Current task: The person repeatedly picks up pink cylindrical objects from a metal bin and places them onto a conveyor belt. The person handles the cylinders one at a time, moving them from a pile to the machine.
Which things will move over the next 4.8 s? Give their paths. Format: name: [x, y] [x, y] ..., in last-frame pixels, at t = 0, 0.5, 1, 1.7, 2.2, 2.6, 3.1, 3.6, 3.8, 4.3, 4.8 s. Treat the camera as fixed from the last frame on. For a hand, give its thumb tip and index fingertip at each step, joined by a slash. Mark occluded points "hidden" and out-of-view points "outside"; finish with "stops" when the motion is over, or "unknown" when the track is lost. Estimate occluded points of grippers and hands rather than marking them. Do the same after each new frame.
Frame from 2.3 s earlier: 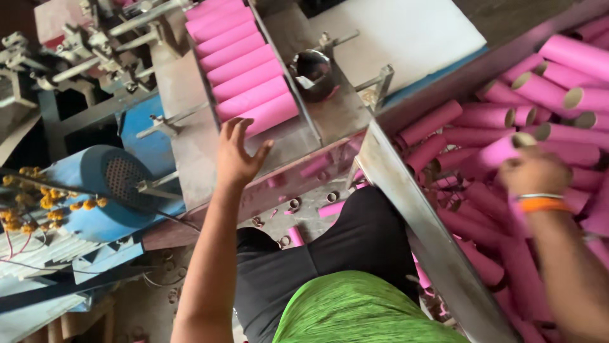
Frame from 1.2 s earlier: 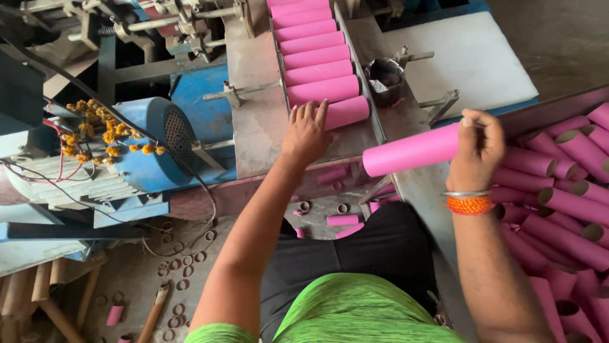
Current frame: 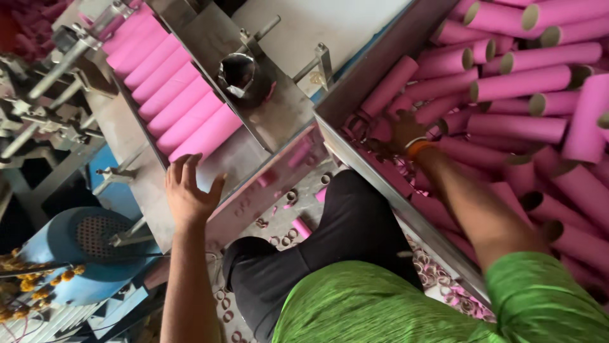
pair of pink cardboard tubes: hidden hidden [394, 113] [232, 132] [216, 141] [184, 131] stops
pink cardboard tube: hidden hidden hidden hidden hidden hidden hidden [405, 76] [410, 69] [312, 65] [98, 178]
pair of pink cardboard tubes: hidden hidden hidden hidden hidden hidden hidden hidden [395, 105] [287, 119] [209, 135]
left hand: [223, 176]/[200, 156] [219, 179]/[195, 167] [216, 179]/[192, 164] [226, 174]/[204, 150] [220, 178]/[209, 153] [206, 164]/[174, 143] [204, 175]/[177, 161] [198, 172]/[169, 159] [200, 171]/[171, 160] [231, 177]/[174, 135] [125, 213]/[79, 207]
right hand: [379, 144]/[387, 113] [400, 63]/[411, 62] [411, 102]/[412, 97] [251, 111]/[234, 87] [368, 88]/[364, 75] [447, 114]/[461, 93] [440, 53]/[466, 29] [401, 79]/[424, 57] [418, 74]/[436, 54] [339, 81]/[336, 58] [223, 103]/[216, 92]

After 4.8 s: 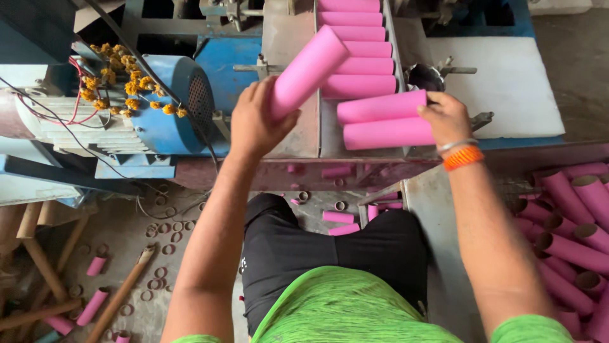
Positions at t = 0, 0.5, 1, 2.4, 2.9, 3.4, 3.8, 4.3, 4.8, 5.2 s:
pink cardboard tube: [306, 73] [325, 94] [374, 138] [369, 90] stops
pair of pink cardboard tubes: [385, 120] [364, 112] [369, 71] stops
pair of pink cardboard tubes: hidden hidden hidden hidden [525, 284] [477, 159] [378, 130] [359, 119] [354, 97] [354, 97]
left hand: [299, 115]/[280, 79] [310, 130]/[293, 92] [346, 156]/[351, 119] [352, 126]/[352, 95] [363, 130]/[355, 99] [397, 194]/[393, 136] [351, 139]/[365, 115] [352, 157]/[368, 119] [364, 127]/[360, 97] [354, 127]/[347, 102]
right hand: [413, 109]/[414, 97] [390, 106]/[411, 78] [487, 169]/[501, 157] [468, 262]/[473, 258] [559, 276]/[558, 270] [544, 170]/[554, 157] [421, 128]/[424, 115] [522, 235]/[527, 226] [471, 269]/[488, 259] [535, 290]/[545, 293]

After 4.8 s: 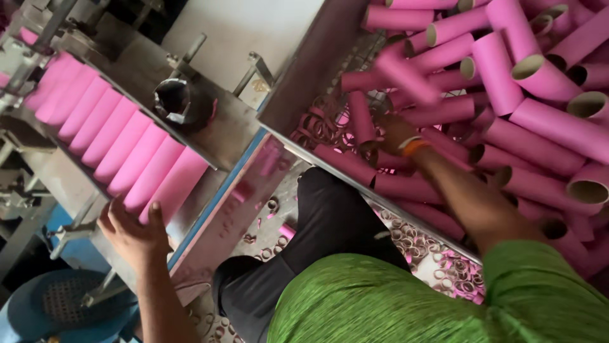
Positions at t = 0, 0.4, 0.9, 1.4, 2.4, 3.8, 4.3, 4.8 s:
pair of pink cardboard tubes: hidden hidden hidden [340, 87] [157, 194] [122, 172] stops
pair of pink cardboard tubes: hidden hidden hidden hidden hidden [418, 131] [391, 98] [211, 119]
left hand: [160, 204]/[123, 199] [159, 208]/[125, 209] [164, 211]/[131, 207] [151, 219]/[116, 219] [177, 218]/[147, 205] [153, 206]/[120, 204] [203, 241]/[183, 227] [286, 315]/[281, 297]
right hand: [376, 144]/[378, 121] [429, 95]/[437, 89] [405, 61]/[408, 57] [357, 83]/[356, 73] [174, 146]/[165, 136] [439, 140]/[447, 141] [408, 89]/[402, 82] [216, 80]/[201, 63]

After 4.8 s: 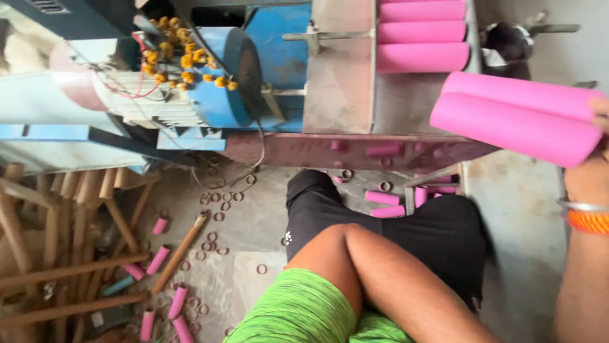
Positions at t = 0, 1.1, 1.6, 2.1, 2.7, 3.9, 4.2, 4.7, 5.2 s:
pair of pink cardboard tubes: [519, 117] [416, 64] stops
pair of pink cardboard tubes: hidden hidden hidden outside [603, 230] [393, 91] [396, 50] stops
right hand: [572, 104]/[588, 84] [569, 290]/[571, 285] outside outside outside [583, 252]/[588, 245] [510, 263]/[508, 256] [518, 217]/[513, 207] [491, 217]/[494, 191]

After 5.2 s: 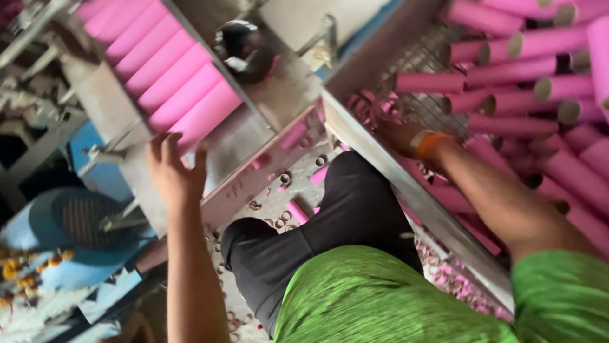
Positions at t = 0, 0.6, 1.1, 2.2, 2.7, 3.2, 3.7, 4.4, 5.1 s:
pair of pink cardboard tubes: hidden hidden hidden [458, 23] [228, 107] [199, 107] [177, 81] stops
pair of pink cardboard tubes: hidden hidden hidden hidden hidden hidden [428, 95] [456, 55] [206, 109]
left hand: [204, 147]/[180, 135] [188, 148]/[162, 137] [192, 141]/[175, 132] [214, 158]/[183, 135] [222, 157]/[196, 129] [212, 155]/[180, 127] [217, 148]/[189, 129] [204, 142]/[176, 122] [209, 147]/[190, 129]
right hand: [383, 141]/[368, 120] [448, 172]/[452, 148] [476, 129]/[483, 102] outside [220, 89]/[218, 75] [453, 99]/[459, 89] [445, 74]/[454, 50] [485, 42]/[487, 41] [242, 67]/[242, 54]

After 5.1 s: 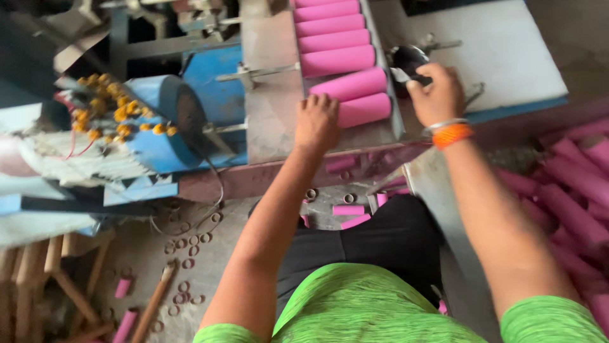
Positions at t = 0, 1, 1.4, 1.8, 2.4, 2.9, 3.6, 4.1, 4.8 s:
pair of pink cardboard tubes: [353, 98] [340, 68] [340, 68] [340, 68] [340, 68] [340, 68] hidden hidden hidden
pair of pink cardboard tubes: hidden hidden outside [471, 109] [351, 105] [329, 100] [336, 75] stops
pair of pink cardboard tubes: hidden hidden hidden hidden hidden hidden hidden [456, 219] [568, 158]
left hand: [338, 128]/[335, 105] [307, 120]/[302, 102] [323, 123]/[319, 101] [345, 125]/[314, 73] [334, 137]/[336, 111] [320, 133]/[320, 110] [330, 124]/[326, 104] [335, 124]/[329, 104] [348, 122]/[338, 90]
right hand: [412, 86]/[421, 76] [577, 294]/[585, 295] [592, 281]/[592, 282] [523, 115]/[520, 110] [474, 126]/[471, 116] [521, 271]/[519, 264] [491, 260]/[494, 253] [485, 244]/[490, 238] [593, 183]/outside

